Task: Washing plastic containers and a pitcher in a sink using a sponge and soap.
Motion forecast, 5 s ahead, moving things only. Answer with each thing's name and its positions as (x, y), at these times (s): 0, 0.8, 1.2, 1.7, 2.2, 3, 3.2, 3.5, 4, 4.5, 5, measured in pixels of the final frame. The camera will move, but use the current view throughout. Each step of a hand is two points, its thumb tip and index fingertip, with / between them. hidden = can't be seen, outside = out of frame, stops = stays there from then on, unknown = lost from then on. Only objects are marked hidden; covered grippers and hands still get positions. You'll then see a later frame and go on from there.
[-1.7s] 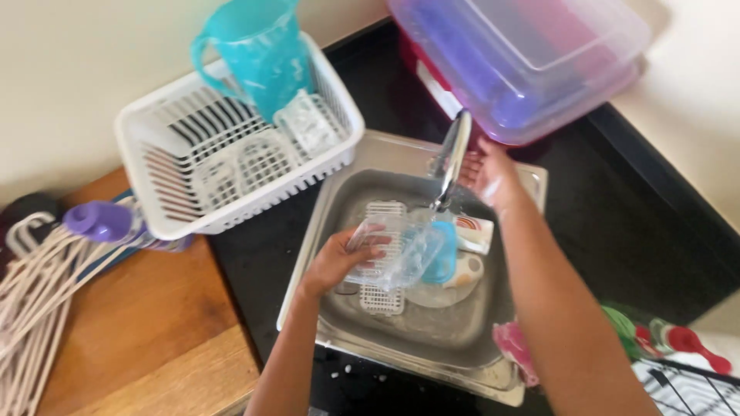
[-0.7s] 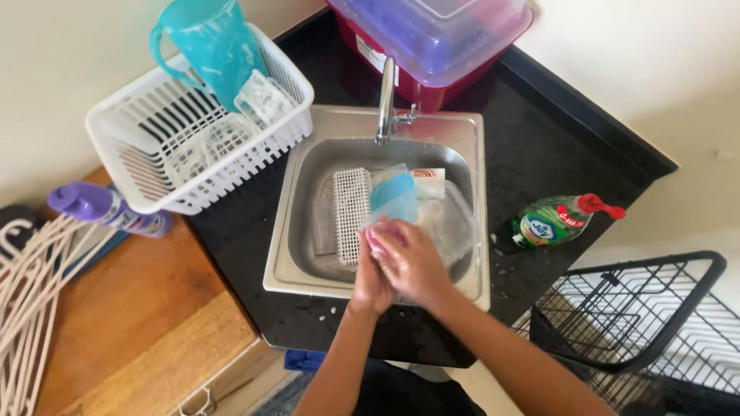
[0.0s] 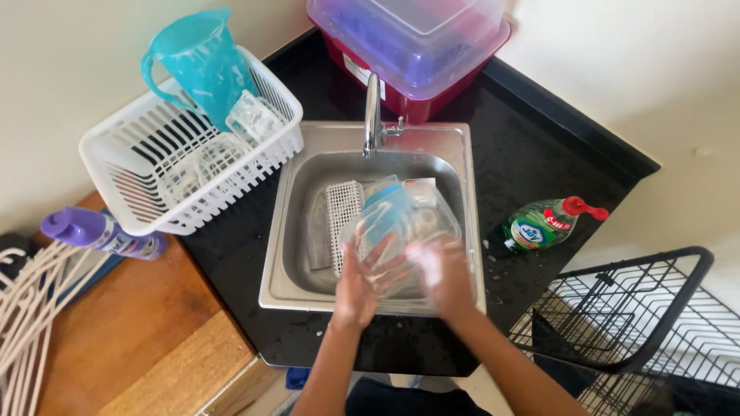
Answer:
clear plastic divided container: (395, 237) (395, 273) (395, 273) (395, 273) (395, 273) (395, 273) (395, 273) (395, 273) (395, 273) (379, 262) (406, 262)
pink sponge: (426, 250) (473, 266) (460, 259) (464, 242) (458, 241) (469, 245) (455, 249) (383, 230) (396, 229) (379, 235) (384, 210)
green dish soap bottle: (540, 225) (540, 225) (543, 206) (539, 256) (533, 260) (549, 255) (551, 228) (531, 225) stops
left hand: (340, 243)/(362, 222) (466, 267)/(452, 252) (429, 234)/(433, 222) (422, 217)/(451, 205) (423, 215)/(454, 207) (423, 220)/(451, 211) (424, 224)/(439, 223) (380, 223)/(385, 230) (393, 249)/(380, 215) (365, 239)/(366, 237) (370, 230)/(371, 230)
right hand: (413, 260)/(414, 249) (526, 259)/(532, 252) (540, 217)/(545, 202) (536, 278)/(517, 246) (527, 277)/(511, 249) (546, 275)/(541, 240) (543, 242)/(563, 217) (533, 270)/(551, 265) (399, 235)/(408, 230) (388, 257)/(397, 236) (383, 210)/(385, 207)

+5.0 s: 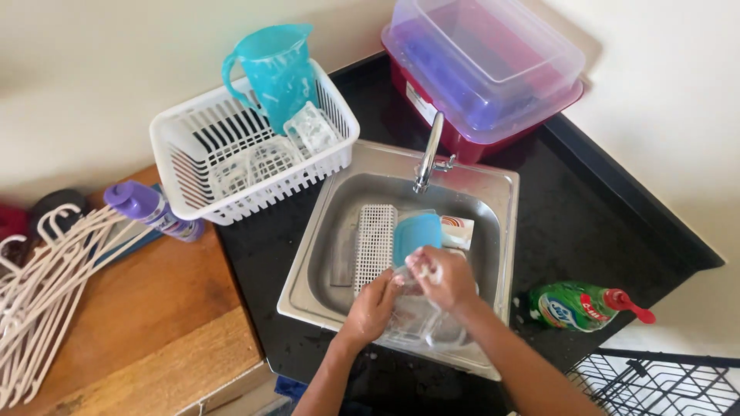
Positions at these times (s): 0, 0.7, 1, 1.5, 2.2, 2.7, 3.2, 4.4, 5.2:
clear plastic divided container: (425, 314) (388, 298) (390, 291) (420, 299) (400, 264) (380, 248) (417, 250) (397, 271) (420, 279)
pink sponge: (416, 265) (431, 242) (431, 229) (438, 232) (434, 243) (427, 231) (385, 280) (426, 269) (445, 267)
left hand: (395, 274)/(396, 272) (351, 274)/(359, 281) (383, 260)/(383, 267) (401, 242)/(407, 256) (366, 251)/(382, 243) (351, 243)/(375, 222) (364, 239)/(399, 226) (364, 243)/(367, 238) (405, 287)/(411, 266)
right hand: (413, 255)/(415, 251) (422, 240)/(427, 236) (423, 231)/(427, 223) (439, 239)/(445, 229) (432, 241)/(439, 231) (413, 249)/(440, 228) (380, 287)/(374, 260) (411, 285)/(421, 255) (433, 295)/(435, 256)

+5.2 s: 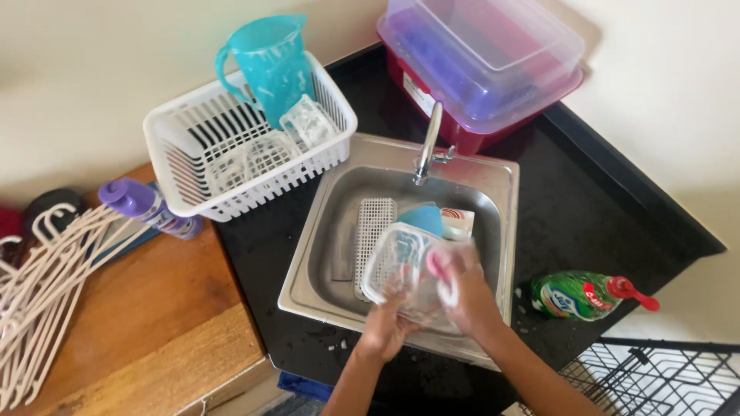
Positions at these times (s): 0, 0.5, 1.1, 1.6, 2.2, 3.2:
clear plastic divided container: (414, 277) (400, 278) (415, 300) (466, 297) (440, 274) (396, 276)
pink sponge: (439, 265) (433, 263) (414, 254) (415, 261) (384, 251) (468, 249)
left hand: (400, 286)/(405, 264) (379, 290)/(381, 271) (396, 317)/(408, 288) (396, 283)/(415, 263) (387, 278)/(384, 251) (353, 251)/(352, 248)
right hand: (428, 293)/(429, 254) (435, 274)/(440, 245) (411, 274)/(413, 242) (418, 282)/(422, 256) (389, 262)/(387, 235) (449, 252)/(453, 243)

